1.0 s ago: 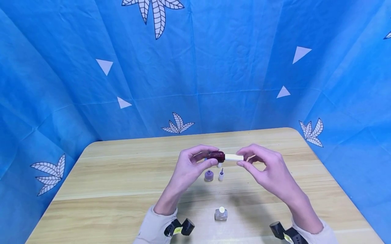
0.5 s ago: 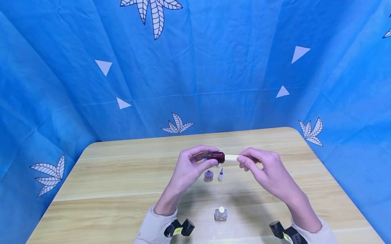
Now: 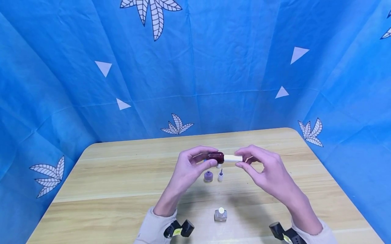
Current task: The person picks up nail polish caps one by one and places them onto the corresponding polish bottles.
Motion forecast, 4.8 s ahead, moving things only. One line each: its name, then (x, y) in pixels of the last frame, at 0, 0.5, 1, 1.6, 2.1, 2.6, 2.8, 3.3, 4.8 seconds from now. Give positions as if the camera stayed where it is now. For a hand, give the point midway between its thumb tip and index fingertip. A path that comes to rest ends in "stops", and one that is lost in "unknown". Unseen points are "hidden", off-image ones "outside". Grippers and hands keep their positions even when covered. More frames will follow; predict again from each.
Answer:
dark red nail polish bottle: (216, 157) (216, 158) (217, 160) (216, 162) (215, 170) (216, 182) (218, 187) (219, 195) (219, 201)
white cap of the red polish: (233, 158) (234, 159) (234, 159) (230, 159) (224, 163) (219, 174) (220, 179) (220, 189) (220, 195)
left hand: (215, 157) (216, 158) (217, 160) (215, 162) (213, 171) (213, 182) (215, 188) (216, 197) (207, 195)
right hand: (234, 161) (234, 161) (235, 163) (231, 159) (226, 162) (219, 173) (219, 178) (218, 188) (224, 186)

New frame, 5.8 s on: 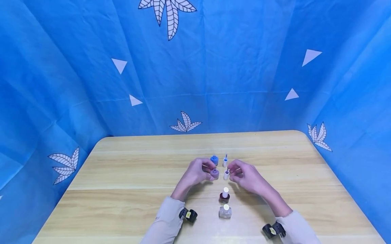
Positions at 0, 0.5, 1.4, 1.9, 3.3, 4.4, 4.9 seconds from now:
purple nail polish bottle: (214, 174) (215, 173) (218, 152) (215, 143) (214, 143) (219, 145) (220, 148)
white cap with purple brush: (227, 176) (227, 175) (243, 157) (250, 148) (256, 142) (249, 144) (246, 147)
left hand: (212, 176) (212, 174) (217, 153) (213, 143) (211, 142) (216, 146) (218, 148)
right hand: (227, 175) (224, 175) (240, 159) (247, 150) (254, 143) (249, 146) (247, 149)

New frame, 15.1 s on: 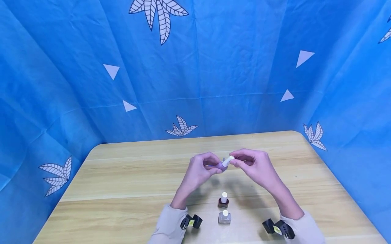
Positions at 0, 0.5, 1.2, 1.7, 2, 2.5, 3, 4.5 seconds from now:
purple nail polish bottle: (221, 167) (222, 173) (221, 184) stops
white cap with purple brush: (229, 161) (226, 166) (223, 178) stops
blue nail polish bottle: (212, 166) (212, 166) (212, 166) (212, 166) (212, 166) (212, 166) (210, 166) (208, 150)
white cap with blue brush: (223, 166) (223, 166) (223, 166) (223, 166) (223, 166) (223, 166) (223, 166) (234, 148)
left hand: (219, 168) (220, 176) (218, 186) (217, 188) (217, 188) (204, 174) (206, 166) (208, 149)
right hand: (228, 159) (225, 166) (221, 178) (221, 179) (222, 179) (229, 164) (224, 162) (230, 147)

